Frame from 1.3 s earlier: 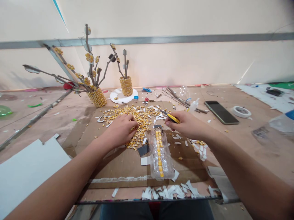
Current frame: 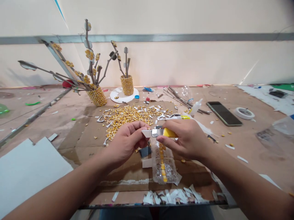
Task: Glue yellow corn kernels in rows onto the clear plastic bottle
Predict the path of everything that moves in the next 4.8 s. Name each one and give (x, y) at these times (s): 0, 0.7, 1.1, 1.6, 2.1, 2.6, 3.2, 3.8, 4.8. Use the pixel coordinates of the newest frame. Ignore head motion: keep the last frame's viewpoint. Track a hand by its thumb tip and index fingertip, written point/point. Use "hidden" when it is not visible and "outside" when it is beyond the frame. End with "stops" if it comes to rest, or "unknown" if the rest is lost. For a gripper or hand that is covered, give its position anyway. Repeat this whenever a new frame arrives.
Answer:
yellow utility knife: (166, 133) (172, 133) (171, 138) (176, 142) (174, 141) (173, 141) (173, 141) (174, 129) (174, 127)
left hand: (153, 129)/(149, 136) (157, 134)/(151, 141) (161, 143)/(156, 145) (157, 154)/(158, 129) (159, 155)/(159, 130) (159, 154)/(159, 131) (160, 155)/(160, 131) (152, 144)/(154, 129) (110, 130)/(109, 129)
right hand: (156, 137)/(168, 138) (160, 137)/(159, 135) (162, 141)/(159, 140) (170, 150)/(176, 154) (168, 149)/(174, 150) (167, 150)/(173, 150) (166, 148)/(175, 149) (167, 140)/(166, 133) (165, 135)/(168, 135)

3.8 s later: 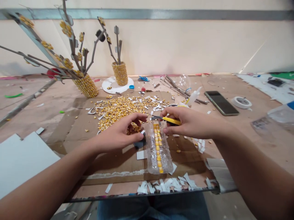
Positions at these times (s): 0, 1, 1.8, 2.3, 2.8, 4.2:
yellow utility knife: (169, 120) (169, 118) (168, 118) (168, 119) (168, 119) (170, 114)
left hand: (145, 136)/(148, 121) (101, 123)/(100, 122) (111, 113)/(113, 113) (106, 116)/(110, 113) (112, 113)/(113, 113) (130, 115)/(128, 110)
right hand: (162, 131)/(160, 124) (159, 126)/(163, 126) (158, 125)/(161, 124) (158, 124)/(161, 125) (159, 125)/(161, 126) (156, 120)/(160, 118)

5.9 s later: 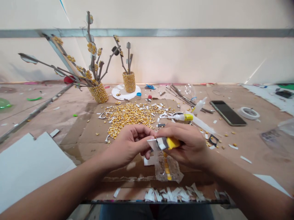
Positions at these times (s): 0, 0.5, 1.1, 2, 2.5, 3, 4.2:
yellow utility knife: (170, 143) (169, 137) (168, 141) (174, 141) (183, 141) (179, 142) (176, 136)
left hand: (163, 145)/(157, 141) (157, 133)/(150, 136) (156, 138)/(152, 143) (164, 141)/(158, 144) (163, 176)/(161, 123) (163, 186)/(162, 123) (165, 185)/(160, 120)
right hand: (161, 143)/(156, 141) (158, 143)/(171, 143) (157, 153)/(171, 144) (165, 143)/(157, 141) (176, 151)/(188, 153) (178, 151)/(185, 154) (171, 151)/(173, 148)

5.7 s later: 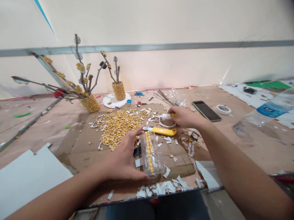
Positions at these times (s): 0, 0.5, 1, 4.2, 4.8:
white glue bottle with yellow label: (169, 116) (169, 103) (174, 106) (172, 104) (172, 104)
left hand: (149, 182)/(144, 126) (150, 181)/(143, 128) (150, 181)/(145, 129) (147, 117)/(145, 111) (158, 117)/(155, 117)
right hand: (169, 118)/(168, 117) (165, 104)/(166, 106) (169, 108)/(171, 106) (172, 100)/(172, 104) (172, 100)/(171, 105)

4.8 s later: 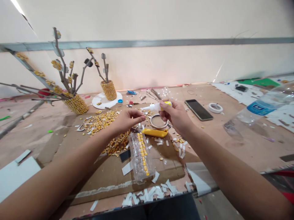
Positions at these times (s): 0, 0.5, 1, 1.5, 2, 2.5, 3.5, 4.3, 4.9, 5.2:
white glue bottle with yellow label: (160, 106) (167, 101) (166, 118) (158, 131) (151, 133) (156, 134) (153, 140) (151, 136) (152, 143) (151, 143)
left hand: (147, 119)/(145, 119) (122, 103)/(120, 102) (136, 216)/(129, 127) (141, 178)/(127, 130) (143, 180)/(129, 132) (145, 181)/(129, 131) stops
right hand: (158, 102)/(159, 106) (164, 99)/(166, 100) (164, 115)/(164, 114) (152, 141)/(155, 135) (148, 141)/(145, 137) (143, 135)/(152, 135) (142, 143)/(161, 143) (143, 133)/(148, 137) (141, 144)/(149, 145) (139, 143)/(152, 147)

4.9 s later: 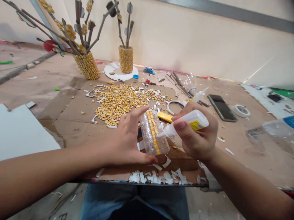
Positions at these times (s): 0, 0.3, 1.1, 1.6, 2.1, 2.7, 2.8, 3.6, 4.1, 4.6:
white glue bottle with yellow label: (187, 123) (187, 123) (186, 123) (190, 123) (189, 123) (192, 124) (190, 124) (187, 116) (185, 122) (186, 126)
right hand: (173, 121)/(177, 126) (173, 118)/(181, 128) (173, 118)/(180, 129) (179, 117)/(178, 126) (180, 117)/(177, 125) (182, 144)/(174, 127) (182, 146)/(176, 125) (186, 102)/(179, 116) (174, 112)/(179, 129) (173, 117)/(174, 127)

